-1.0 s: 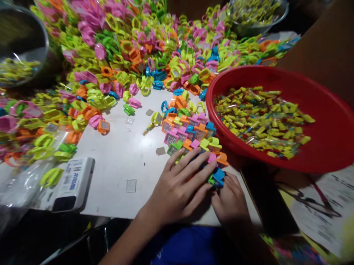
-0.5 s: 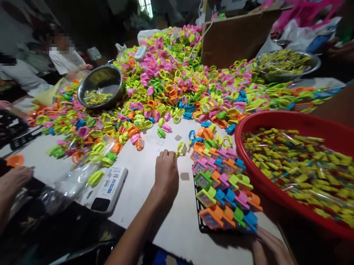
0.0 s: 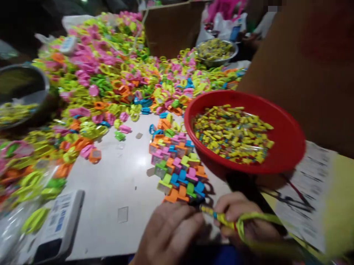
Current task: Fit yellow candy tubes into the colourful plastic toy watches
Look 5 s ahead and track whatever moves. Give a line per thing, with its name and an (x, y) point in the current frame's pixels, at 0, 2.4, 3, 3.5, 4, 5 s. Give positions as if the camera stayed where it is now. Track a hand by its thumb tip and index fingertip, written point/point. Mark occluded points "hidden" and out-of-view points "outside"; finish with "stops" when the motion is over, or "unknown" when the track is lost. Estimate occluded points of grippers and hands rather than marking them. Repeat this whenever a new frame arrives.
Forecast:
blue toy watch with candy tube: (154, 131) (154, 130) (139, 148) (129, 173) (129, 172) outside
orange toy watch with candy tube: hidden hidden hidden (139, 192) (140, 197) (203, 250)
orange toy watch with candy tube: hidden (161, 125) (147, 142) (137, 157) stops
green toy watch with candy tube: hidden hidden (154, 153) (150, 164) stops
yellow toy watch: hidden hidden hidden (140, 203) (134, 217) (134, 217)
left hand: (192, 232)/(204, 222) (163, 145)/(161, 132) (150, 158)/(152, 146) (138, 190)/(140, 176) (130, 192)/(130, 181) (159, 243)/(162, 239)

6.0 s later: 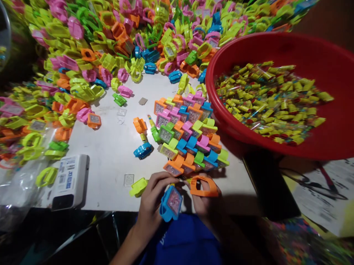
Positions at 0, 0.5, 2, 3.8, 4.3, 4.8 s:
black rack filled with toy watches: (187, 136) (187, 136) (190, 144) (188, 141) stops
blue toy watch with candy tube: (171, 202) (181, 189) (182, 183) (174, 181) stops
orange toy watch with candy tube: (204, 186) (203, 185) (196, 179) (192, 180) stops
orange toy watch with candy tube: (140, 126) (140, 126) (140, 126) hidden hidden (105, 188)
green toy watch with candy tube: (155, 134) (155, 134) (155, 134) (244, 206) (224, 196) (216, 184)
left hand: (174, 191)/(178, 181) (169, 194)/(177, 176) (165, 187)/(175, 174) unknown
right hand: (189, 180)/(187, 179) (193, 183)/(186, 180) (197, 187)/(189, 177) (227, 197)/(229, 190) (208, 194)/(209, 181) (204, 182)/(199, 176)

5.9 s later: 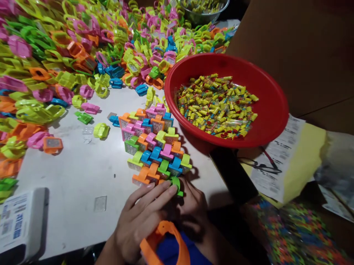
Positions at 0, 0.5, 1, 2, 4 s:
orange toy watch with candy tube: (165, 244) (156, 251) outside (185, 187) hidden
left hand: (156, 209)/(174, 212) (157, 207)/(171, 192) unknown
right hand: (173, 188)/(170, 188) (173, 188)/(166, 187) (196, 257)/(181, 235) (187, 186)/(177, 184) (160, 135)/(155, 125)

